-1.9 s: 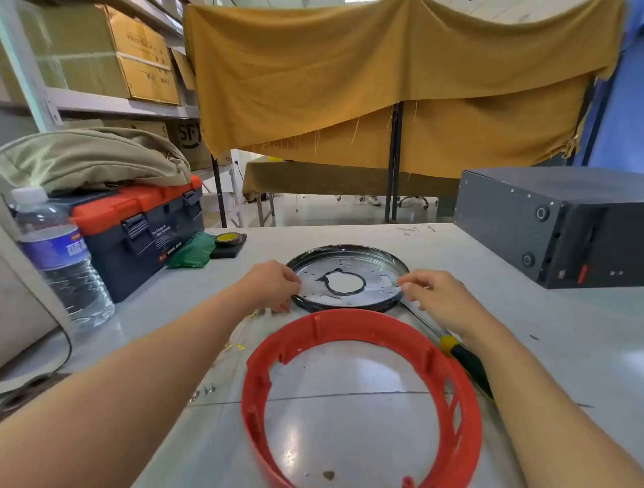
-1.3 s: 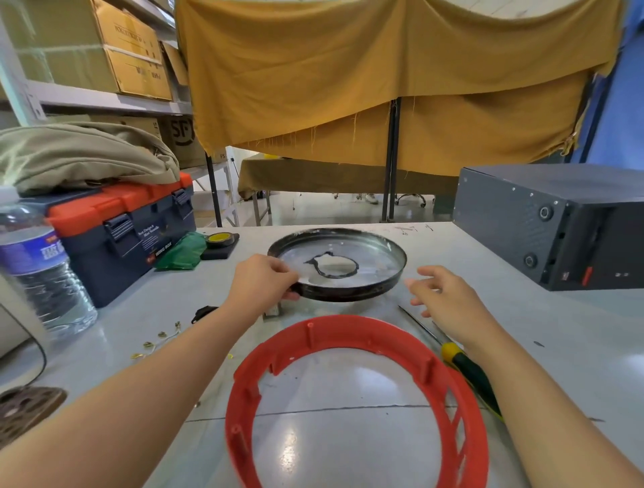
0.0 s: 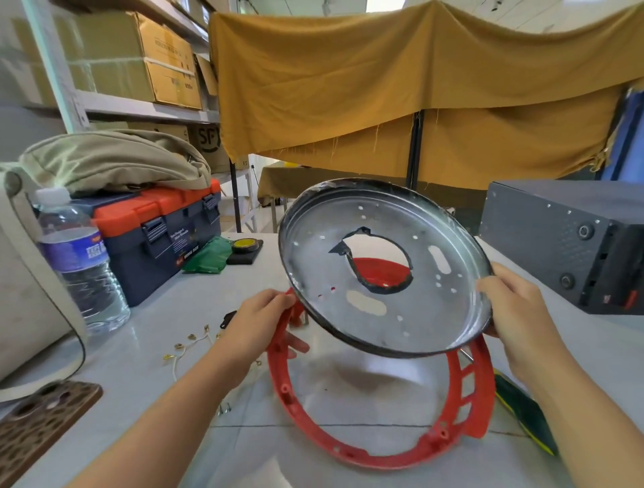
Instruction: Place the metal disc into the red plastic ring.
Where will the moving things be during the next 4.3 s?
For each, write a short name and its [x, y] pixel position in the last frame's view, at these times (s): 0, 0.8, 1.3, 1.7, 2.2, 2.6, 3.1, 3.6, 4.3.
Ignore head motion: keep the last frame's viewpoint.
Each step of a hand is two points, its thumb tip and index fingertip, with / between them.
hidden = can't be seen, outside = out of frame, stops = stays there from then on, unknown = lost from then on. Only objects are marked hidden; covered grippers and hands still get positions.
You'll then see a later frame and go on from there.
perforated metal disc: [384, 267] [377, 315] [381, 335] [385, 347] [383, 334] [385, 335] [390, 334] [412, 312] [394, 329]
red plastic ring: [380, 367] [339, 348] [370, 333] [375, 336] [376, 331] [377, 333] [378, 332] [353, 335] [368, 331]
left hand: [289, 295]/[299, 306] [265, 282]/[278, 290] [275, 280]/[295, 280] [270, 269]/[291, 268] [272, 277]/[287, 266] [272, 277]/[289, 268] [274, 270]/[291, 263] [291, 299]/[302, 279] [279, 300]/[304, 289]
right hand: [475, 284]/[458, 291] [460, 284]/[434, 272] [462, 279]/[444, 269] [461, 280]/[446, 276] [464, 276]/[447, 269] [467, 275]/[453, 274] [471, 272]/[459, 272] [487, 272]/[473, 271] [471, 277]/[461, 283]

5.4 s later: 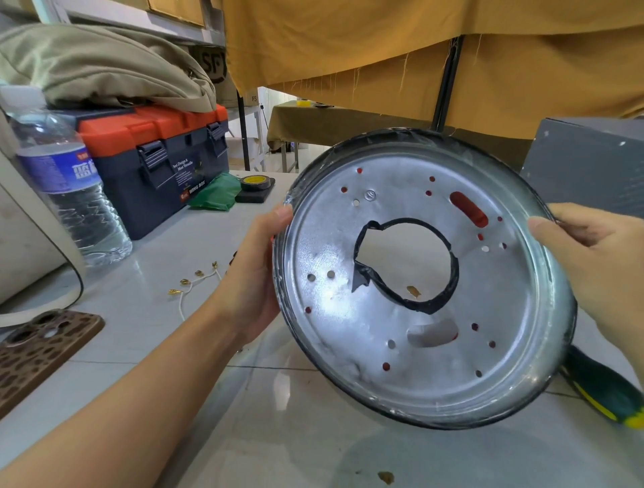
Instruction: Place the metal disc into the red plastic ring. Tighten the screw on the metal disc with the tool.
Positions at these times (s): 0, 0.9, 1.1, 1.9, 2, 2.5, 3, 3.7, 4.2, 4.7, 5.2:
perforated metal disc: [423, 278] [429, 319] [426, 331] [433, 346] [434, 346] [423, 346] stops
red plastic ring: [411, 280] [411, 351] [411, 361] [430, 384] [422, 391] stops
slim silver screwdriver: hidden hidden hidden hidden hidden hidden hidden hidden [466, 190] [359, 192] [341, 256]
small silver screw: hidden hidden hidden hidden hidden hidden hidden hidden [296, 230] [331, 221] hidden
left hand: [293, 208]/[342, 214] [308, 244]/[319, 266] [310, 253]/[322, 275] [302, 239]/[314, 267] [285, 240]/[295, 260] [245, 346]/[246, 336] [274, 264]/[265, 267] [343, 228]/[353, 230] [337, 244]/[343, 235] [327, 219]/[336, 232] [310, 278]/[306, 256]
right hand: [534, 217]/[512, 219] [512, 273]/[489, 275] [506, 292]/[485, 291] [500, 271]/[483, 273] [502, 274]/[485, 271] [501, 276]/[484, 276] [507, 256]/[489, 270] [542, 296]/[558, 316] [438, 203]/[426, 210] [326, 221]/[321, 217] [318, 276]/[320, 281]

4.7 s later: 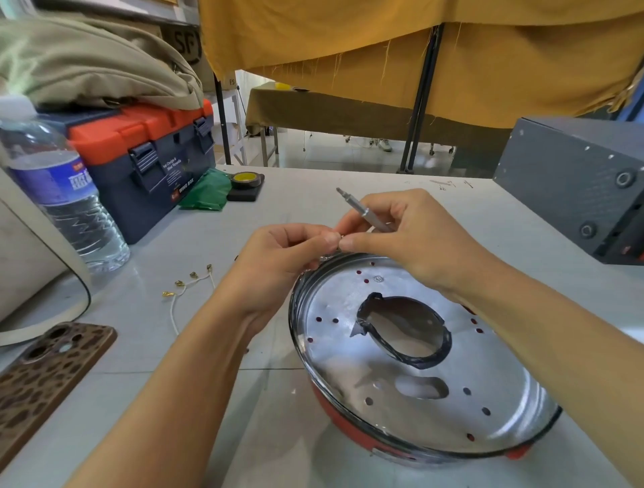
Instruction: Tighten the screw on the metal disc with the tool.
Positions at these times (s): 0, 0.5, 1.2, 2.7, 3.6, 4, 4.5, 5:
slim silver screwdriver: [366, 212] [349, 269] [378, 293] [312, 306] [308, 309] [309, 309] [310, 309] [329, 277]
small silver screw: [340, 238] hidden hidden hidden hidden hidden hidden [303, 336]
left hand: [339, 238]/[343, 246] [318, 286]/[311, 265] [320, 281]/[316, 264] [311, 290]/[316, 272] [312, 270]/[317, 276] stops
right hand: [336, 239]/[332, 236] [329, 287]/[331, 292] [359, 304]/[368, 309] [303, 333]/[303, 331] [294, 336]/[301, 332] [298, 332]/[300, 332] [299, 334]/[303, 334] [338, 289]/[322, 288]

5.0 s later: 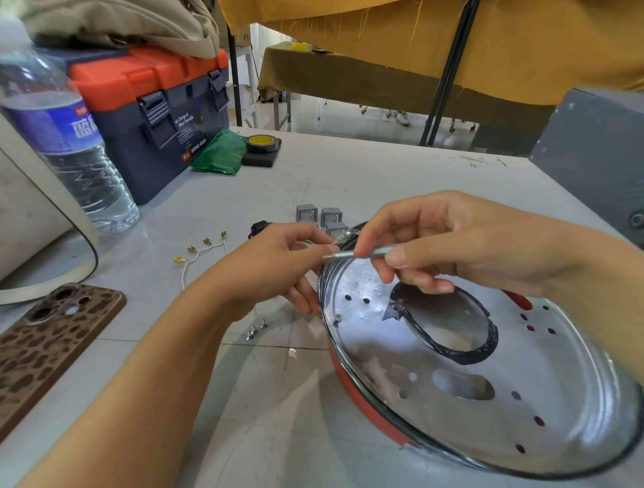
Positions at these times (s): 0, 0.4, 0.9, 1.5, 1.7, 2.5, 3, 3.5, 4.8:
slim silver screwdriver: [370, 253] [391, 222] [368, 265] [365, 265] [363, 266] [353, 275] [360, 269] [357, 274] [350, 283]
right hand: [380, 268]/[361, 265] [372, 234]/[356, 256] [344, 264]/[342, 295] [342, 274]/[346, 287] [345, 281]/[353, 279] [320, 266]/[365, 276] [348, 276]/[346, 276] [323, 274]/[355, 278] [314, 272]/[358, 273]

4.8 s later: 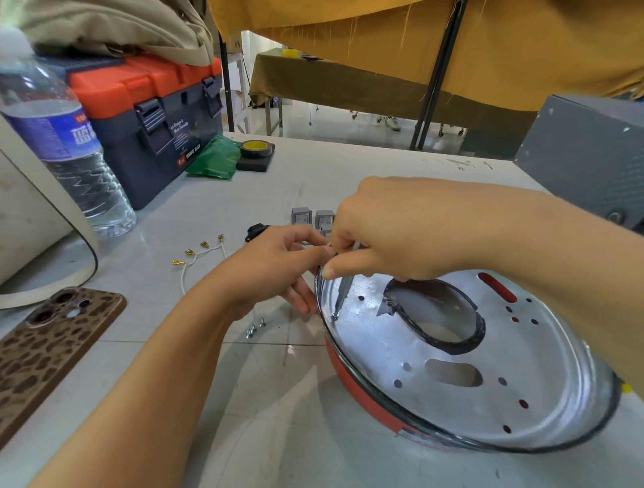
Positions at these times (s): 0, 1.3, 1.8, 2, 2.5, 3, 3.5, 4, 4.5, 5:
red plastic ring: [443, 368] [444, 367] [444, 367] [444, 367] [444, 368] [446, 369] [450, 375] [447, 375] [452, 381] [452, 381]
slim silver screwdriver: [346, 280] [346, 282] [346, 284] [345, 284] [345, 287] [353, 276] [343, 294] [350, 286] [400, 227] [417, 257]
left hand: [332, 248]/[342, 254] [329, 248]/[340, 251] [333, 248]/[341, 252] [330, 248]/[341, 251] [331, 250]/[340, 258] [332, 249]/[341, 257] [334, 251]/[339, 264] [334, 249]/[340, 251] [324, 233]/[319, 246] [270, 311]/[267, 309]
right hand: [311, 269]/[353, 270] [318, 270]/[354, 267] [330, 275]/[352, 279] [319, 268]/[352, 271] [323, 279]/[343, 281] [338, 288]/[341, 287] [328, 278]/[349, 282] [340, 272]/[350, 273] [401, 240]/[407, 257] [395, 283]/[396, 286]

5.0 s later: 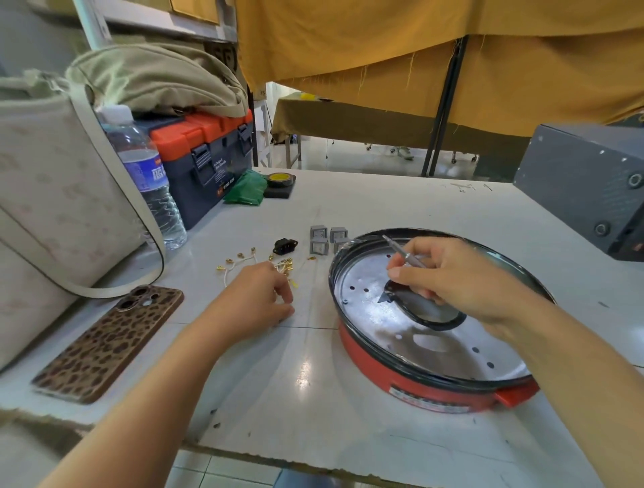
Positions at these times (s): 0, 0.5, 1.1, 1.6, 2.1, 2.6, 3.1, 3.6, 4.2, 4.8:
perforated metal disc: [438, 308] [438, 308] [438, 308] [434, 305] [432, 289] [436, 280] [441, 269] [442, 264] [442, 268] [438, 269]
red plastic ring: [435, 347] [435, 347] [435, 347] [435, 344] [435, 318] [438, 290] [442, 279] [443, 276] [444, 281] [440, 284]
slim silver screwdriver: [404, 253] [407, 243] [409, 248] [440, 272] [436, 279] [426, 276] [430, 274] [431, 273] [428, 277] [425, 276]
small silver screw: [345, 301] [345, 301] [345, 301] [347, 283] [348, 266] [355, 241] [359, 231] [361, 231] [363, 233] [355, 235]
left hand: [294, 303]/[292, 301] [333, 260]/[334, 257] [380, 270]/[373, 256] [344, 298]/[343, 304] [334, 264]/[354, 272] [350, 242]/[360, 248] [351, 231]/[380, 247] [348, 227]/[380, 245] [352, 227]/[390, 258] [340, 224]/[381, 235]
right hand: [388, 272]/[390, 275] [379, 263]/[378, 269] [384, 263]/[382, 266] [421, 285]/[425, 294] [416, 289]/[426, 301] [411, 283]/[417, 296] [415, 284]/[419, 292] [417, 282]/[420, 290] [413, 285]/[419, 295] [410, 285]/[413, 293]

